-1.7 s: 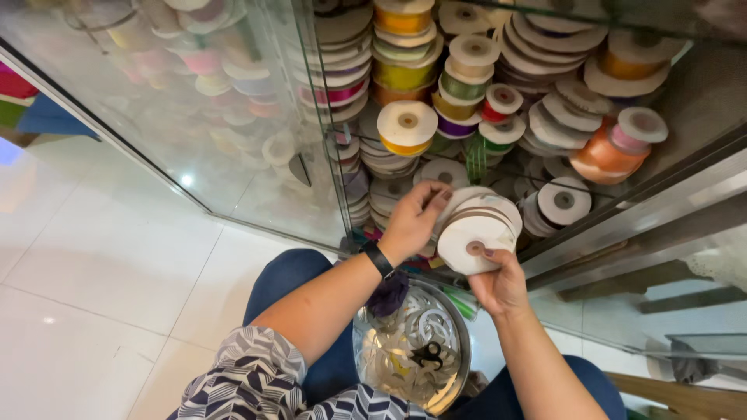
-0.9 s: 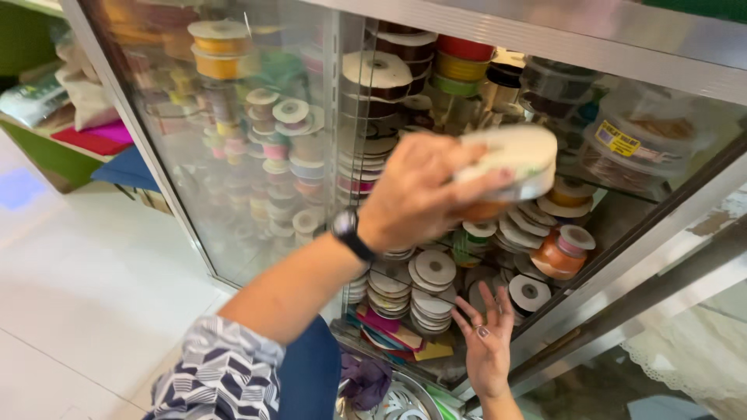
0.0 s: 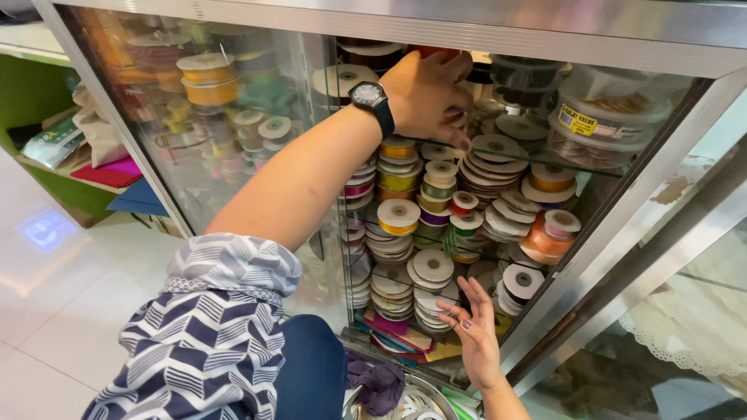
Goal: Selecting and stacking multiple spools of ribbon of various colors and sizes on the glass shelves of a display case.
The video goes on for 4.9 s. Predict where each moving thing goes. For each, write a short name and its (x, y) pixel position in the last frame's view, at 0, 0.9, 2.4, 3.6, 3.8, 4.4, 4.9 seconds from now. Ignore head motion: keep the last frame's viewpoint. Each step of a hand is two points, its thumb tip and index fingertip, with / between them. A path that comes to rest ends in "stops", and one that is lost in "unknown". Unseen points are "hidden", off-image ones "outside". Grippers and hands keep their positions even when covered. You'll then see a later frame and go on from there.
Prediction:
stack of flat yellow and grey ribbon spools: hidden hidden (461, 216) (414, 77) stops
golden yellow ribbon spool: (398, 217) (398, 217) (398, 217) (398, 217) (398, 216) (405, 115) (401, 119)
left hand: (478, 156)/(472, 121) (487, 130)/(479, 110) (396, 265)/(396, 239) (400, 252)/(395, 242) (395, 240)/(398, 216) (418, 140)/(416, 125) (414, 134)/(402, 144)
right hand: (467, 324)/(471, 285) (456, 318)/(463, 290) (454, 237)/(474, 217) (437, 170)/(426, 162) (435, 253)/(433, 259) (480, 240)/(479, 238) (560, 279)/(588, 277)

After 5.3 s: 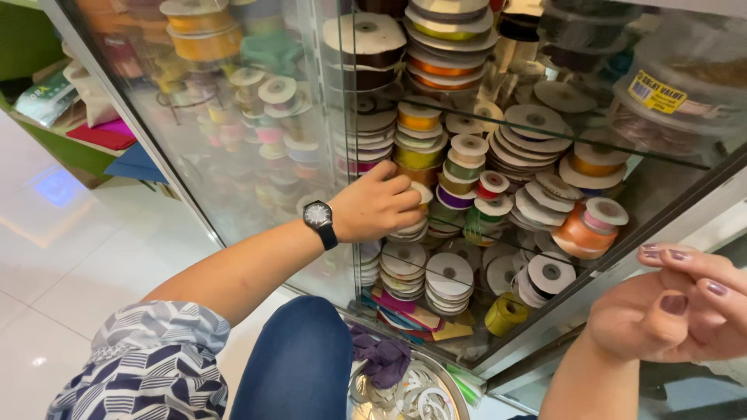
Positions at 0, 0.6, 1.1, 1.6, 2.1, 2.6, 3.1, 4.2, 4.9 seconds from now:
golden yellow ribbon spool: (416, 201) (392, 123) (366, 35) stops
stack of small peach, green, gold and purple spools: (461, 170) (461, 170) (461, 170) (465, 169) (468, 171) (463, 178) (454, 176) (544, 44) (524, 14)
left hand: (416, 203)/(414, 214) (403, 23)/(401, 46) (437, 85)/(430, 102) (455, 218)/(443, 167) (471, 212)/(447, 163) (479, 221)/(442, 154) (469, 214)/(436, 154) (552, 110)/(560, 69) (534, 61)/(537, 81)
right hand: (684, 302)/(711, 300) (652, 284)/(678, 286) (600, 235)/(640, 243) (480, 228)/(485, 196) (480, 227)/(491, 190) (484, 229)/(492, 196) (480, 224)/(495, 188) (516, 212)/(519, 188) (512, 215)/(518, 189)

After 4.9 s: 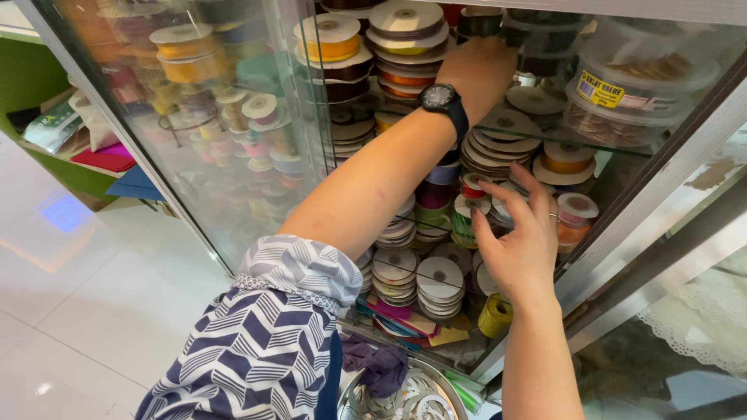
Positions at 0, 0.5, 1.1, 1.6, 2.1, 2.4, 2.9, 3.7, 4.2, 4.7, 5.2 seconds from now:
stack of small peach, green, gold and purple spools: (480, 28) (469, 56) stops
stack of small amber and pale green spools: (391, 119) (391, 119) (391, 119) (391, 119) (391, 119) (391, 119) (390, 137) (404, 155) (397, 164) (382, 171) (377, 175)
pair of wide lime and orange ribbon spools: (385, 166) (385, 166) (385, 166) (385, 166) (385, 166) (382, 166) (386, 170) (403, 191) (394, 199) (406, 212) (402, 214)
left hand: (494, 70)/(497, 89) (460, 105)/(490, 94) (402, 237)/(410, 238) (393, 233)/(402, 209) (393, 229)/(403, 211) (392, 228)/(400, 223) (375, 217)/(382, 217) (396, 209)/(393, 175) (407, 206)/(371, 147) (408, 200)/(385, 162) (408, 202)/(382, 171)
right hand: (479, 217)/(483, 192) (484, 218)/(486, 194) (443, 230)/(453, 197) (434, 243)/(426, 225) (439, 234)/(441, 210) (388, 180)/(432, 129) (371, 185)/(434, 133) (400, 203)/(452, 160) (407, 225)/(457, 180) (392, 230)/(447, 171) (381, 230)/(444, 172)

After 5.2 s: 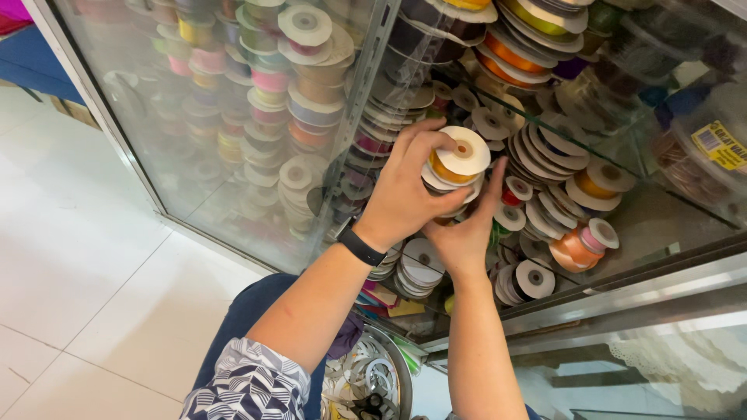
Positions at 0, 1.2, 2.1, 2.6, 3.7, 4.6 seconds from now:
stack of small amber and pale green spools: (456, 160) (456, 166) (465, 172) (477, 185) (551, 233) outside
pair of wide lime and orange ribbon spools: (449, 203) (643, 108) (631, 91) (644, 95) stops
left hand: (473, 197)/(454, 154) (481, 206)/(440, 161) (486, 212)/(456, 166) (497, 234)/(467, 174) (538, 253)/(556, 246) outside/(566, 7)
right hand: (413, 212)/(505, 167) (600, 138)/(719, 139) (612, 100)/(614, 85) (466, 267)/(532, 197) (553, 234)/(522, 221) (591, 249)/(539, 220)

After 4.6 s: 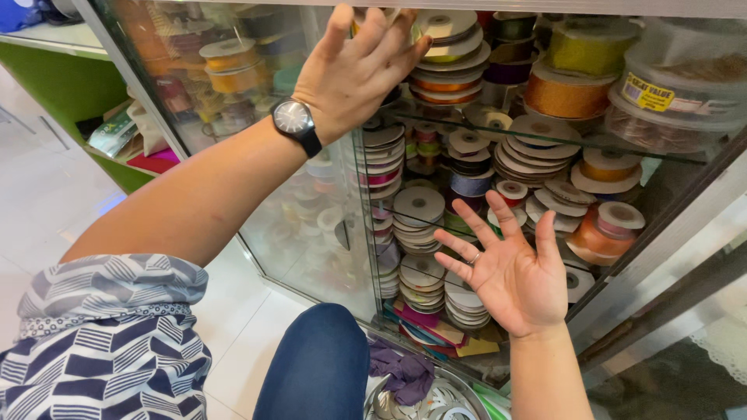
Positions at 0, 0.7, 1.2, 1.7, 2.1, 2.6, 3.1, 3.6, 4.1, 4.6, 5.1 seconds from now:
stack of small amber and pale green spools: (385, 16) hidden hidden hidden hidden hidden hidden hidden (375, 37) stops
small purple ribbon spools with white rims: (468, 145) (468, 145) (468, 145) (468, 145) (468, 145) (480, 145) (453, 176) (458, 176) (475, 120) (475, 14) (434, 16)
stack of black and blue ribbon spools: (470, 177) (470, 177) (470, 177) (470, 177) (470, 177) (484, 168) (455, 202) (444, 197) (453, 201) stops
left hand: (389, 52)/(433, 42) (388, 69)/(394, 28) (398, 90)/(415, 75) (448, 231)/(461, 234) (440, 222)/(448, 204) (501, 182)/(475, 132) (472, 225)/(452, 161) (460, 225)/(446, 145) (456, 231)/(458, 186) (460, 228)/(458, 188) (453, 230)/(457, 186)
right hand: (549, 218)/(488, 201) (547, 221)/(484, 206) (580, 228)/(554, 203) (542, 392)/(509, 388) (588, 255)/(644, 224) (606, 259)/(654, 240) (477, 236)/(509, 211) (466, 204)/(476, 182) (493, 146)/(513, 118) (483, 17)/outside (542, 161)/(561, 125)

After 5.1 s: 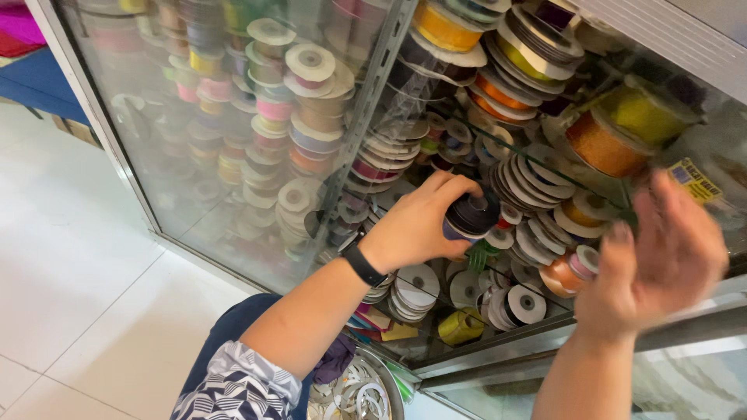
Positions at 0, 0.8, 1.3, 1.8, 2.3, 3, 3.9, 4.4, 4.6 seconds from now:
stack of black and blue ribbon spools: (470, 218) (577, 126) (584, 102) (600, 103) (568, 108) stops
tall stack of thin white ribbon spools: (531, 180) (531, 180) (531, 180) (531, 180) (531, 180) (531, 180) (512, 170) (441, 176) (441, 178)
left hand: (464, 249)/(478, 203) (563, 171)/(623, 101) (561, 107)/(609, 81) (573, 134)/(582, 130) (447, 212)/(465, 204) (437, 216)/(441, 208) (441, 209)/(448, 192) (458, 195)/(444, 163) (444, 200)/(441, 164)
right hand: (615, 223)/(663, 200) (712, 362)/outside (708, 361)/(737, 354) (707, 355)/(717, 344) (563, 265)/(585, 262) (528, 229)/(563, 203) (495, 190)/(542, 159) (429, 214)/(444, 170) (437, 209)/(465, 158)

